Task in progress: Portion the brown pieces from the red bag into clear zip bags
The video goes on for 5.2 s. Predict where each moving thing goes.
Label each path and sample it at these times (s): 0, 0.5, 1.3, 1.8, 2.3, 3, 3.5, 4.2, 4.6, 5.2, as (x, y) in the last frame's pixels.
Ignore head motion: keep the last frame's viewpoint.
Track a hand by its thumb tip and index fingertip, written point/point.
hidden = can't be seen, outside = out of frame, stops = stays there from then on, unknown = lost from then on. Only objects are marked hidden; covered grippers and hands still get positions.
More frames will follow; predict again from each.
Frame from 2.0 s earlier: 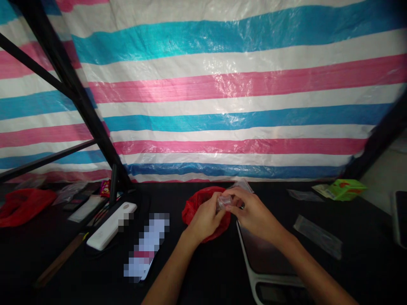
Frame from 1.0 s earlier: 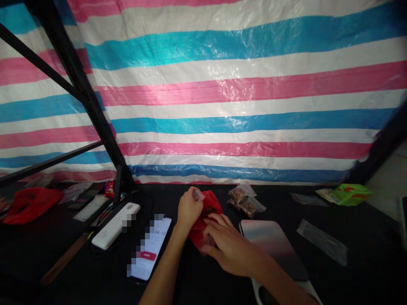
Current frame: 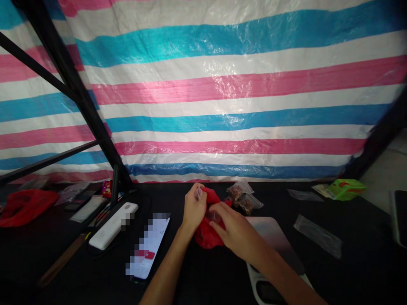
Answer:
red plastic bag: (209, 220) (219, 219) (218, 216) (219, 213) (219, 211) (220, 210) (219, 206) (219, 209) (221, 214) (221, 214)
clear zip bag: (198, 194) (206, 201) (197, 195) (193, 192) (194, 194) (204, 210) (202, 207) (203, 195) (210, 200) (213, 202)
small clear scoop cup: (216, 218) (224, 216) (223, 209) (223, 208) (225, 205) (225, 205) (224, 205) (224, 194) (221, 197) (218, 197)
left hand: (203, 192)/(205, 194) (207, 197)/(207, 190) (203, 196)/(200, 195) (200, 188)/(200, 191) (201, 195)/(198, 194) (210, 201)/(209, 200) (209, 200)/(207, 203) (211, 193)/(206, 191) (222, 202)/(218, 201) (227, 203)/(223, 200)
right hand: (214, 221)/(209, 215) (229, 221)/(224, 215) (230, 212)/(224, 207) (229, 209)/(223, 203) (235, 206)/(227, 201) (228, 210)/(224, 205) (228, 209)/(223, 203) (225, 197)/(218, 193) (223, 201)/(218, 195) (227, 203)/(212, 197)

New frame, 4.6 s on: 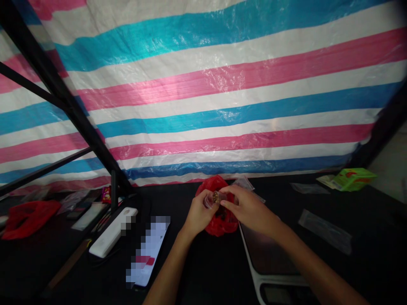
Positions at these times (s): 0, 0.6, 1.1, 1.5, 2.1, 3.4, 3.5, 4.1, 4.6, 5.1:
red plastic bag: (219, 213) (219, 213) (219, 213) (216, 209) (218, 214) (219, 217) (219, 217) (222, 220) (225, 227) (225, 227)
clear zip bag: (209, 201) (212, 202) (207, 200) (196, 195) (195, 195) (205, 213) (206, 213) (200, 197) (218, 207) (214, 204)
small clear scoop cup: (220, 197) (216, 197) (215, 193) (224, 206) (227, 205) hidden hidden (227, 201) (224, 203) (221, 199)
left hand: (221, 202)/(217, 201) (226, 203)/(222, 199) (222, 197)/(217, 194) (209, 192)/(199, 192) (205, 202)/(201, 194) (209, 199)/(206, 198) (210, 199)/(207, 198) (210, 194)/(206, 192) (226, 210)/(225, 199) (228, 204)/(224, 197)
right hand: (222, 201)/(217, 194) (226, 203)/(210, 198) (221, 195)/(212, 186) (228, 209)/(223, 205) (232, 209)/(226, 203) (229, 217)/(221, 209) (226, 218)/(219, 211) (227, 206)/(222, 201) (229, 208)/(217, 198) (228, 202)/(216, 191)

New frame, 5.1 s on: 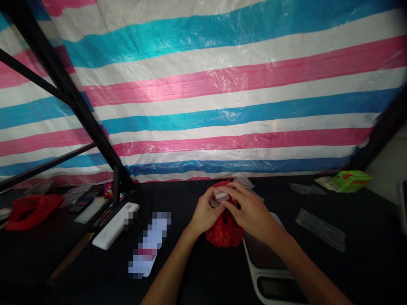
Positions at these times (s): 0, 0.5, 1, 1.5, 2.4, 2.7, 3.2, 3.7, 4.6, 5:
red plastic bag: (224, 222) (222, 215) (218, 200) (214, 198) (221, 198) (218, 200) stops
clear zip bag: (214, 201) (209, 200) (196, 192) (198, 198) (202, 209) (189, 190) (209, 196) (210, 197) (205, 196) (201, 193)
small clear scoop cup: (221, 196) (229, 206) (228, 193) hidden hidden (224, 196) (216, 190) (215, 192) (224, 185) hidden
left hand: (228, 201)/(224, 194) (218, 203)/(212, 190) (204, 192)/(202, 182) (208, 191)/(201, 186) (207, 197)/(207, 186) (197, 184)/(188, 176) (220, 197)/(209, 179) (221, 197)/(210, 180) (215, 193)/(205, 178) (208, 193)/(197, 176)
right hand: (228, 199)/(217, 188) (232, 209)/(227, 203) (230, 196)/(225, 188) (231, 205)/(223, 198) (227, 207)/(221, 202) (226, 198)/(221, 193) (222, 194)/(212, 185) (222, 195)/(211, 187) (225, 189)/(220, 179) (221, 195)/(216, 186)

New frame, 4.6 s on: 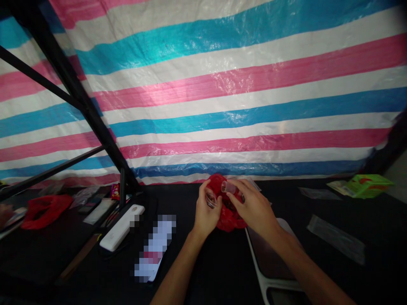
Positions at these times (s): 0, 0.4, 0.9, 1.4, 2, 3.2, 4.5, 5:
clear zip bag: (211, 199) (206, 196) (225, 201) (241, 204) (282, 242) (278, 239) (254, 220) (255, 221)
left hand: (220, 196)/(210, 181) (213, 197)/(202, 179) (231, 204)/(218, 184) (248, 214)/(236, 193) (231, 209)/(236, 211) (222, 204)/(227, 205) (246, 217)/(252, 217) (247, 218)/(249, 218)
right hand: (230, 193)/(226, 182) (227, 199)/(222, 190) (238, 201)/(233, 200) (252, 199)/(250, 192) (269, 216)/(263, 211) (272, 218)/(268, 207) (264, 215)/(262, 215) (265, 216)/(262, 218)

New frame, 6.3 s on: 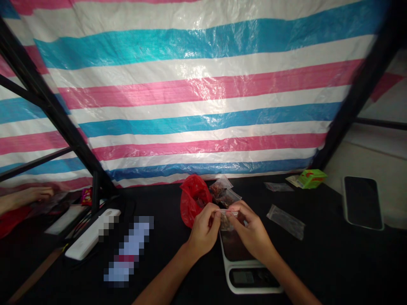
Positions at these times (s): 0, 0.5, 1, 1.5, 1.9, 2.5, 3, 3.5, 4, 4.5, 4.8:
clear zip bag: (227, 220) (228, 222) (227, 223) (260, 190) (236, 186) stops
clear zip bag: (286, 221) (286, 221) (286, 221) (286, 221) (272, 219) (254, 216) (244, 222) (246, 229) (226, 243) (210, 222) (210, 218)
left hand: (219, 213)/(222, 216) (221, 213)/(221, 218) (222, 216)/(222, 223) (209, 205)/(217, 205) (199, 204)/(204, 210) (222, 218)/(227, 215) (227, 222)/(230, 223) (234, 229)/(235, 223) (242, 246)/(245, 219) (220, 214)/(221, 198) (225, 219)/(224, 198)
right hand: (228, 212)/(227, 215) (226, 214)/(225, 217) (226, 216)/(224, 219) (259, 190)/(257, 189) (265, 200)/(262, 196) (259, 196)/(257, 192) (244, 209)/(239, 206) (246, 201)/(243, 200) (244, 204)/(240, 204) (225, 221)/(219, 212) (229, 216)/(225, 214)

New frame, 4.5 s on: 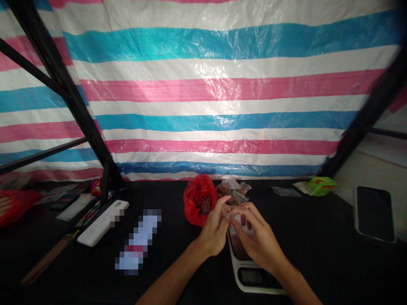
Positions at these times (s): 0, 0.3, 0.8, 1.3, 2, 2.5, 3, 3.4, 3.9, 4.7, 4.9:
red plastic bag: (200, 200) (200, 200) (200, 200) (202, 195) (206, 190) (206, 191) (210, 195) (210, 190) (214, 191) (211, 192) (209, 193)
clear zip bag: (234, 218) (234, 214) (200, 193) (194, 206) (190, 192) (190, 190) (193, 192) (190, 189) (195, 192) (190, 190) (187, 191)
small clear scoop cup: (205, 206) (205, 206) hidden hidden (209, 197) (212, 198) (210, 200) (211, 198) (215, 196) (212, 197) (212, 197)
left hand: (231, 213)/(231, 198) (236, 218)/(234, 198) (201, 189)/(205, 189) (201, 210)/(194, 205) (194, 199)/(193, 201) (192, 200)/(190, 196) (198, 202)/(197, 194) (197, 195)/(194, 188) (197, 198)/(195, 190) (195, 194)/(195, 191) (194, 194)/(193, 191)
right hand: (236, 220)/(229, 211) (240, 216)/(235, 213) (231, 204)/(223, 199) (207, 207)/(207, 206) (213, 204)/(208, 201) (216, 203)/(210, 200) (215, 205)/(208, 200) (215, 204)/(209, 201) (219, 201)/(213, 199) (214, 205)/(211, 204) (216, 204)/(211, 203)

